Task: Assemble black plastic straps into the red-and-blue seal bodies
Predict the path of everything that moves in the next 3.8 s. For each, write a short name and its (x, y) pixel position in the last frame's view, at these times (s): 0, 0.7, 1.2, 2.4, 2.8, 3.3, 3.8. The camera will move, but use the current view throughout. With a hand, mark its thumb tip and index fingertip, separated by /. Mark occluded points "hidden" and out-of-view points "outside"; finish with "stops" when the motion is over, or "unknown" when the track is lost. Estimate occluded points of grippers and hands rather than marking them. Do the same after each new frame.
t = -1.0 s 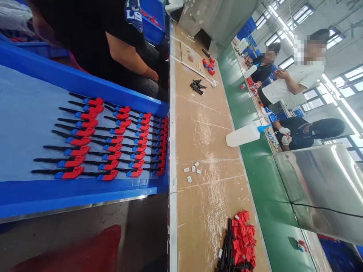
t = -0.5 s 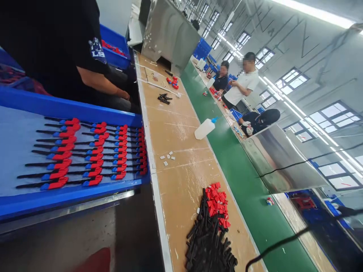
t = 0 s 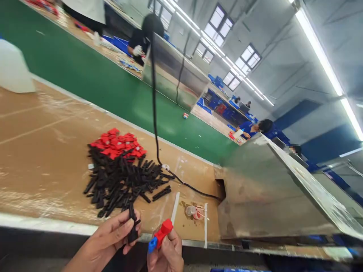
black plastic strap: (133, 224) (163, 225) (163, 226) (154, 241) (156, 243) (155, 238) (160, 226)
red-and-blue seal body: hidden (178, 244) (176, 245) (157, 260) (160, 260) (159, 255) (165, 249)
left hand: (134, 216)/(138, 220) (169, 229)/(166, 238) (171, 230)/(165, 238) (160, 248)/(150, 258) (162, 250)/(151, 264) (159, 236)/(151, 255) (166, 227)/(160, 235)

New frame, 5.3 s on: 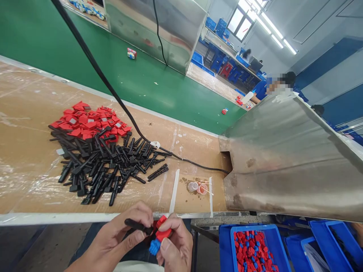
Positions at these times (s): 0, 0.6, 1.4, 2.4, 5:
left hand: (141, 231)/(147, 232) (148, 235)/(156, 235) (148, 228)/(147, 235) (145, 231)/(150, 236) unknown
right hand: (164, 241)/(155, 232) (161, 238)/(159, 234) (160, 240)/(157, 234) (167, 242)/(165, 241) unknown

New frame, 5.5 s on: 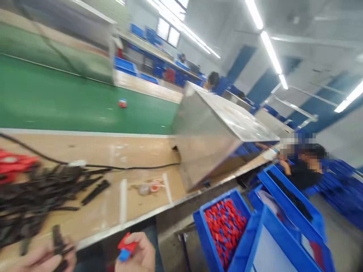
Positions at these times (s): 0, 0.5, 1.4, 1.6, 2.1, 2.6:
black plastic strap: hidden (19, 221) (91, 202) (90, 201) (91, 205) (93, 209)
red-and-blue seal body: (126, 248) (100, 221) (109, 211) (108, 211) (109, 214) (111, 217)
right hand: (110, 258)/(119, 243) (89, 228)/(98, 219) (107, 209)/(111, 210) (107, 208)/(112, 211) (106, 213)/(111, 214) (107, 218)/(113, 219)

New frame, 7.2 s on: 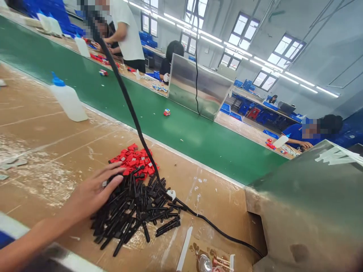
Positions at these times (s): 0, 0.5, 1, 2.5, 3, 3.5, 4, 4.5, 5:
pile of black plastic straps: (132, 208) (132, 208) (126, 206) (118, 206) (112, 207) (115, 208) (113, 208) (109, 194) (109, 194)
left hand: (122, 178)/(130, 169) (119, 171)/(127, 162) (133, 184)/(143, 179) (116, 183)/(123, 170) (112, 182)/(118, 172) (116, 183)/(125, 177) (119, 179)/(129, 178) (125, 171)/(134, 169) (133, 161)/(135, 144)

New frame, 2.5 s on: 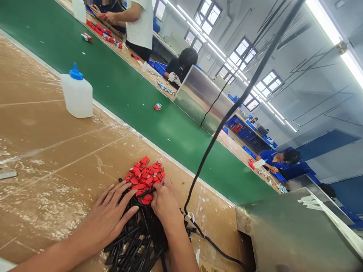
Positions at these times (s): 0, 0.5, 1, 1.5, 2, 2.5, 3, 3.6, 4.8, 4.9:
pile of red plastic pieces: (146, 178) (146, 178) (146, 178) (147, 177) (149, 176) (145, 173) (140, 174) (139, 174) (132, 169) (128, 171)
pile of black plastic straps: (142, 238) (143, 241) (142, 241) (142, 242) (140, 228) stops
left hand: (134, 208)/(137, 192) (133, 209)/(134, 194) (133, 208)/(136, 198) (136, 203)/(140, 198) (141, 194)/(146, 189) (142, 177)/(143, 156) (152, 155)/(152, 149) (149, 155)/(149, 150) (146, 149)/(148, 146) (147, 150)/(148, 147)
right hand: (155, 195)/(151, 193) (162, 222)/(156, 208) (147, 194)/(147, 193) (159, 202)/(163, 184) (162, 195)/(166, 181) (156, 176)/(160, 168) (156, 165)/(160, 161) (151, 186)/(155, 185) (141, 150)/(146, 146) (136, 150)/(141, 145)

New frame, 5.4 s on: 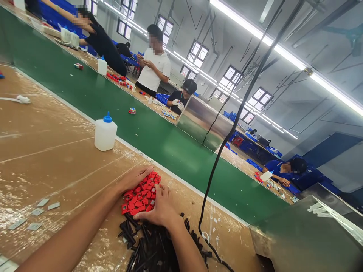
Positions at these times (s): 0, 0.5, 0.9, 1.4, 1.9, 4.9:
pile of black plastic straps: (159, 246) (164, 250) (168, 255) (167, 262) (167, 271) outside
left hand: (155, 171)/(155, 168) (154, 170)/(154, 168) (154, 171)/(154, 169) (153, 171)/(152, 169) (141, 178)/(140, 178) outside/(163, 252)
right hand: (132, 221)/(154, 185) (123, 223)/(134, 212) (118, 245)/(126, 236) (125, 248)/(130, 234) (161, 255)/(156, 251) outside

